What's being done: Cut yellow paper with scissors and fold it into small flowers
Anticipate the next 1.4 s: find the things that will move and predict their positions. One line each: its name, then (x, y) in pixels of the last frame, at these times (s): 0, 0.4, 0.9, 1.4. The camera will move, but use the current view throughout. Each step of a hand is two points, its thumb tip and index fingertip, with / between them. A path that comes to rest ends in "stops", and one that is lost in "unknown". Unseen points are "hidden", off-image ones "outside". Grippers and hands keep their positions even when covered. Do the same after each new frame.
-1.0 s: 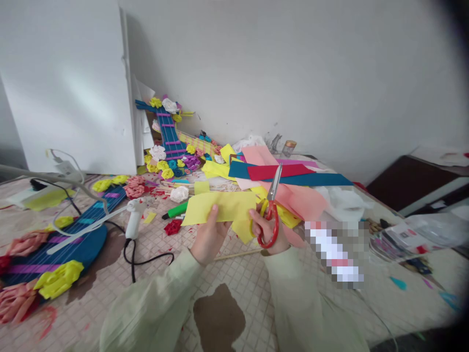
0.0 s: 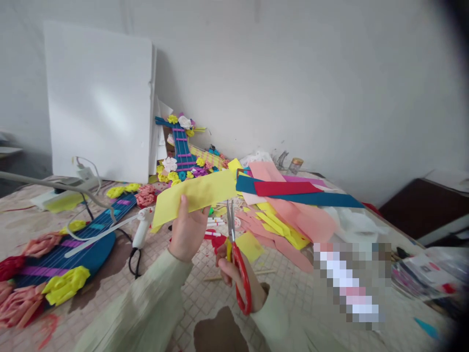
yellow paper strip: (195, 195) (205, 202) (208, 206) (210, 206)
left hand: (185, 195)/(190, 181) (198, 201)/(204, 187) (201, 204)/(207, 190) (203, 205)/(209, 192)
right hand: (219, 263)/(220, 255) (210, 269)/(215, 259) (211, 265)/(221, 260) (213, 264)/(218, 257)

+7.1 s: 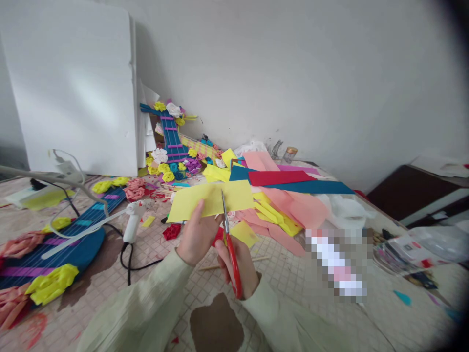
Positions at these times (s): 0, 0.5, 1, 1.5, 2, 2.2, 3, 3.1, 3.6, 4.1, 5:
red-handled scissors: (229, 238) (228, 236) (230, 236) (231, 236) (232, 235) (232, 235) (232, 234) (230, 234) (249, 223) (253, 220) (261, 216)
yellow paper strip: (209, 199) (210, 199) (212, 200) (214, 201) (215, 202) (214, 202) (202, 207) (201, 208) (194, 208) (200, 203) (193, 201)
left hand: (204, 200)/(212, 189) (205, 199)/(212, 186) (206, 201)/(213, 190) (208, 201)/(217, 189) (210, 203)/(220, 192) (209, 203)/(220, 192) (213, 206)/(226, 198) (210, 207)/(222, 199) (203, 207)/(205, 197) (213, 203)/(216, 196) (204, 198)/(210, 189)
right hand: (218, 242)/(221, 256) (219, 240)/(220, 255) (220, 240)/(223, 254) (220, 240)/(223, 253) (221, 240)/(225, 254) (222, 239)/(225, 253) (226, 233)/(223, 249) (229, 229)/(224, 247) (250, 214)/(241, 232) unknown

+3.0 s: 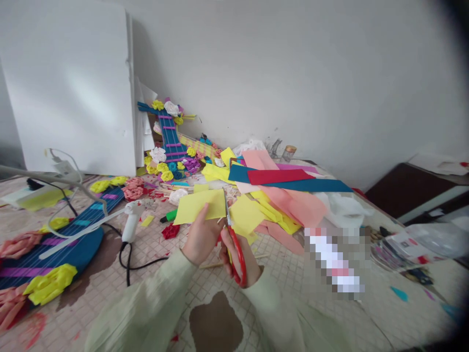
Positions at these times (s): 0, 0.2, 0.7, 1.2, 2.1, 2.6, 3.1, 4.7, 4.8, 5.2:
red-handled scissors: (231, 233) (229, 232) (248, 222) (252, 219) (260, 214) (269, 208) (266, 214) (218, 245) stops
yellow paper strip: (201, 205) (200, 206) (193, 207) (199, 202) (192, 199) (200, 203) (226, 214) hidden (201, 195) (202, 194)
left hand: (211, 204)/(225, 196) (209, 205)/(221, 198) (202, 205)/(204, 196) (211, 202)/(215, 195) (203, 197)/(209, 188) (213, 202)/(219, 193) (223, 213)/(227, 202) unknown
right hand: (225, 231)/(222, 248) (228, 227)/(223, 245) (249, 213)/(240, 231) unknown

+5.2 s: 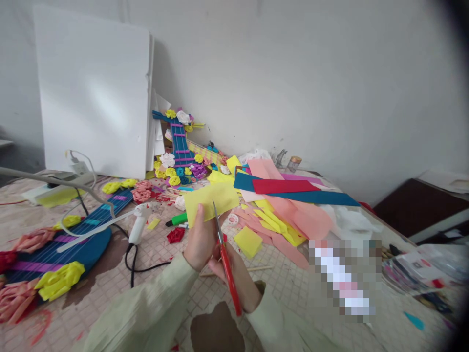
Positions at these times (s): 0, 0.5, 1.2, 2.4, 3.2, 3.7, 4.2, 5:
yellow paper strip: (210, 200) (212, 200) (214, 200) (214, 202) (213, 201) (213, 201) (213, 202) (219, 205)
left hand: (203, 202)/(215, 191) (205, 203)/(215, 192) (207, 203)/(217, 191) (208, 203)/(217, 191) (206, 205)/(215, 192) (205, 205)/(215, 192) (204, 204)/(214, 192) (213, 208)/(227, 198)

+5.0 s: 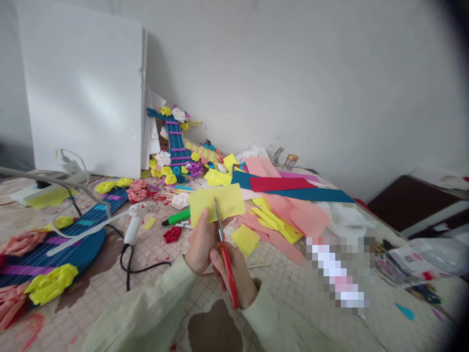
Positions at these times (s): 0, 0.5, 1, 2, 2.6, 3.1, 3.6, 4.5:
left hand: (210, 207)/(223, 197) (208, 207)/(221, 197) (202, 204)/(212, 192) (203, 208)/(211, 196) (203, 206)/(211, 196) (201, 207)/(207, 193) (207, 210)/(215, 199) (208, 209)/(218, 198)

